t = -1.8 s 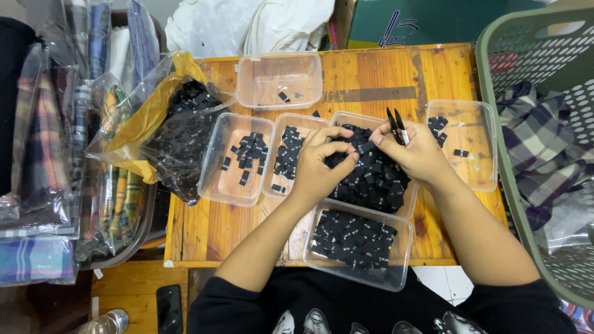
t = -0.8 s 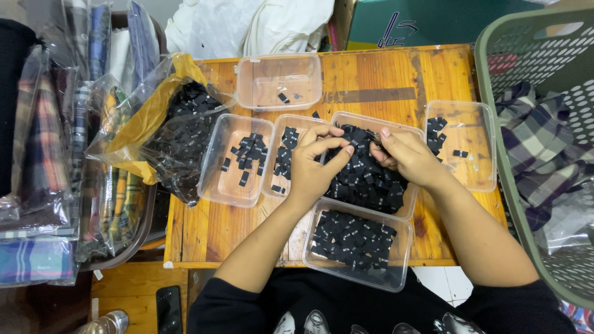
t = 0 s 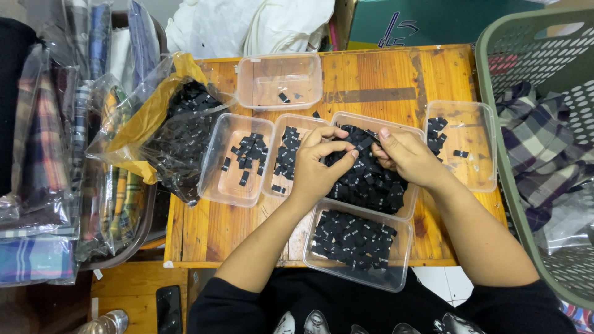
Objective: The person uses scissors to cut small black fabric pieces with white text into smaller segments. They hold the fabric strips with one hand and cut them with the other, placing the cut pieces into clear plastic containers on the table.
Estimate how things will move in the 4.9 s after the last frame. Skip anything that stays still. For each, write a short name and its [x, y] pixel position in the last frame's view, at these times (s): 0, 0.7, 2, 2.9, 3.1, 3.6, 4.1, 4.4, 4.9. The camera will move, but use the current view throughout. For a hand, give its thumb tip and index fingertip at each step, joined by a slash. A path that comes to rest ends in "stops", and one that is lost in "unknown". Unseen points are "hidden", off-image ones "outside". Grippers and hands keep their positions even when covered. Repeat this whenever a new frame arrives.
black thread snips: [377, 138] [377, 138] [388, 146] [369, 141] [369, 141] [368, 142] [372, 139] [387, 139] [384, 142]
left hand: [357, 153]/[354, 148] [357, 154]/[354, 149] [362, 155]/[361, 141] [351, 147]/[351, 137] [351, 147]/[351, 137] [352, 148]/[351, 136] [355, 148]/[353, 139] [358, 155]/[358, 146] [359, 157]/[358, 147]
right hand: [377, 128]/[382, 163] [377, 127]/[382, 162] [359, 153]/[362, 149] [373, 140]/[370, 165] [371, 140]/[371, 165] [371, 139]/[373, 165] [372, 136]/[367, 161] [361, 152]/[362, 144] [363, 152]/[362, 150]

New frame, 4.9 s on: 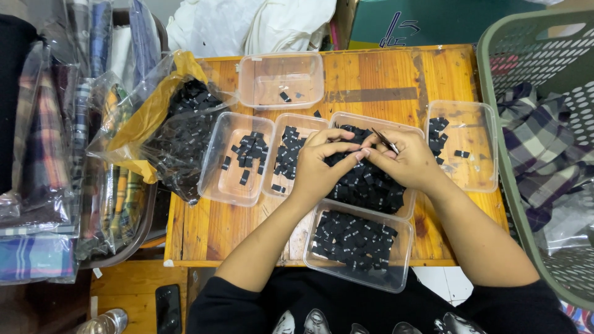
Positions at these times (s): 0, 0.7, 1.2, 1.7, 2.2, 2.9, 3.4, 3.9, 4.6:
black thread snips: [386, 142] [379, 138] [368, 144] [366, 144] [365, 144] [366, 141] [366, 142] [368, 141] [372, 142]
small black fabric label: [361, 149] [353, 143] [352, 141] [352, 141] [352, 141] [352, 141] [355, 143] [355, 144] [275, 110]
left hand: [361, 156]/[359, 147] [352, 148]/[351, 142] [349, 144]/[348, 140] [350, 144]/[349, 140] [350, 145]/[350, 141] [349, 145]/[349, 140] [355, 150]/[355, 142] [355, 150]/[355, 142] [273, 118]/[271, 115]
right hand: [365, 152]/[364, 150] [387, 132]/[362, 147] [366, 145]/[364, 149] [366, 145]/[366, 155] [366, 146]/[367, 155] [368, 142]/[365, 154] [369, 142]/[367, 158] [371, 139]/[368, 156] [376, 138]/[367, 148]

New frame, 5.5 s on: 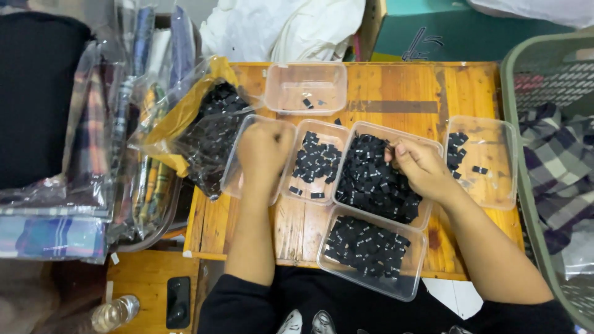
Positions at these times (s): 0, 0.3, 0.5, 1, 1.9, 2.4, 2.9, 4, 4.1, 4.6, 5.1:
black thread snips: [393, 150] [393, 149] [392, 149] [390, 149] [393, 156] [401, 155] [397, 164] [406, 157] stops
small black fabric label: hidden hidden hidden hidden hidden hidden [371, 170] [381, 162] stops
left hand: [290, 130]/[289, 134] [354, 172]/[356, 163] [350, 180]/[351, 164] [353, 175]/[355, 167] [354, 181]/[353, 178] [361, 170]/[359, 169] [364, 178]/[363, 174] [374, 167]/[375, 163] [373, 166]/[376, 161] [376, 162]/[378, 170] [378, 167]/[377, 163]
right hand: [398, 146]/[388, 160] [399, 145]/[388, 155] [397, 145]/[387, 157] [390, 147]/[382, 148] [382, 160]/[380, 155] [383, 159]/[381, 154] [374, 172]/[371, 162] [386, 158]/[380, 154] [387, 158]/[382, 154] [383, 162]/[384, 159] [384, 157]/[383, 157]

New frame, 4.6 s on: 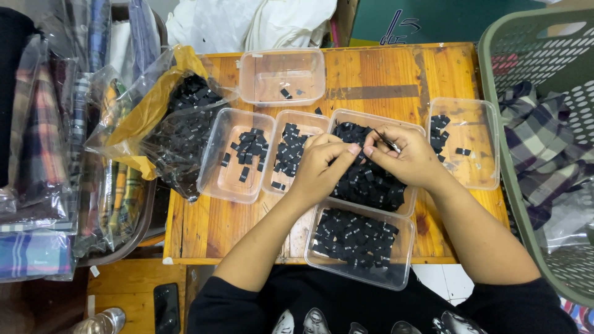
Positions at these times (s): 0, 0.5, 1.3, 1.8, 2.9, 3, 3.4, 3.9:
black thread snips: [388, 142] [388, 139] [369, 150] [368, 149] [388, 144] [388, 145] [392, 141] [396, 136]
left hand: [357, 149]/[360, 158] [360, 155]/[359, 151] [357, 153]/[361, 153] [358, 153]/[361, 153] [354, 152]/[353, 146] [353, 151]/[355, 147] stops
right hand: [364, 149]/[366, 146] [365, 144]/[365, 144] [371, 137]/[379, 169] [370, 137]/[380, 170] [364, 151]/[361, 151] [364, 151]/[362, 153] [368, 152]/[369, 152] [369, 142]/[368, 140]

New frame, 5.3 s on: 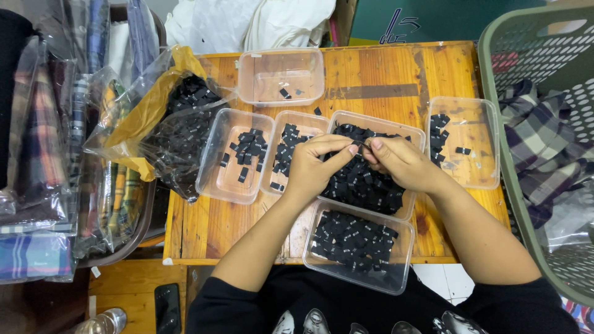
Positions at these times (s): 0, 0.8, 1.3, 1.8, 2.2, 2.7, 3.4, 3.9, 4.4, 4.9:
black thread snips: [368, 147] [369, 146] [365, 149] [365, 150] [365, 150] [365, 150] [365, 150] [373, 145] [387, 143] [389, 140]
small black fabric label: [357, 144] [357, 144] [358, 147] [359, 148] [358, 147] [359, 148] [360, 148] [354, 148] [359, 153] [320, 131]
left hand: [356, 150]/[357, 145] [355, 150]/[357, 145] [356, 151]/[357, 148] [357, 151]/[358, 149] [357, 152]/[358, 149] [358, 153]/[359, 151] [357, 153]/[359, 152] [351, 150]/[356, 151] [356, 154]/[361, 155] [317, 129]/[328, 129]
right hand: [373, 136]/[374, 168] [372, 135]/[378, 167] [369, 138]/[378, 170] [367, 139]/[380, 171] [367, 139]/[379, 172] [368, 141]/[380, 173] [368, 140]/[380, 173] [378, 133]/[377, 166] [359, 157]/[362, 146] [362, 151]/[363, 143]

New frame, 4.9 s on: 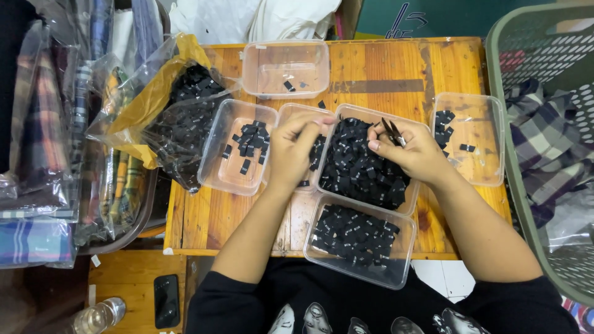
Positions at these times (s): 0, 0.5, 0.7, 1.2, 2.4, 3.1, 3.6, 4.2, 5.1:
black thread snips: [394, 134] [404, 131] [475, 102] [448, 114] [395, 136] [396, 133] [396, 125] [393, 131] [389, 141]
left hand: [322, 120]/[333, 121] [347, 145]/[352, 143] [346, 148]/[352, 146] [335, 150]/[357, 146] [349, 150]/[359, 135] [365, 151]/[364, 140] [359, 149]/[361, 144] [361, 154]/[361, 150] [360, 145]/[360, 137]
right hand: [366, 144]/[367, 136] [374, 141]/[376, 131] [435, 111]/[438, 108] [439, 127]/[443, 136] [379, 140]/[376, 135] [370, 138]/[369, 138] [372, 134]/[370, 133] [366, 140]/[365, 138] [388, 122]/[371, 149]

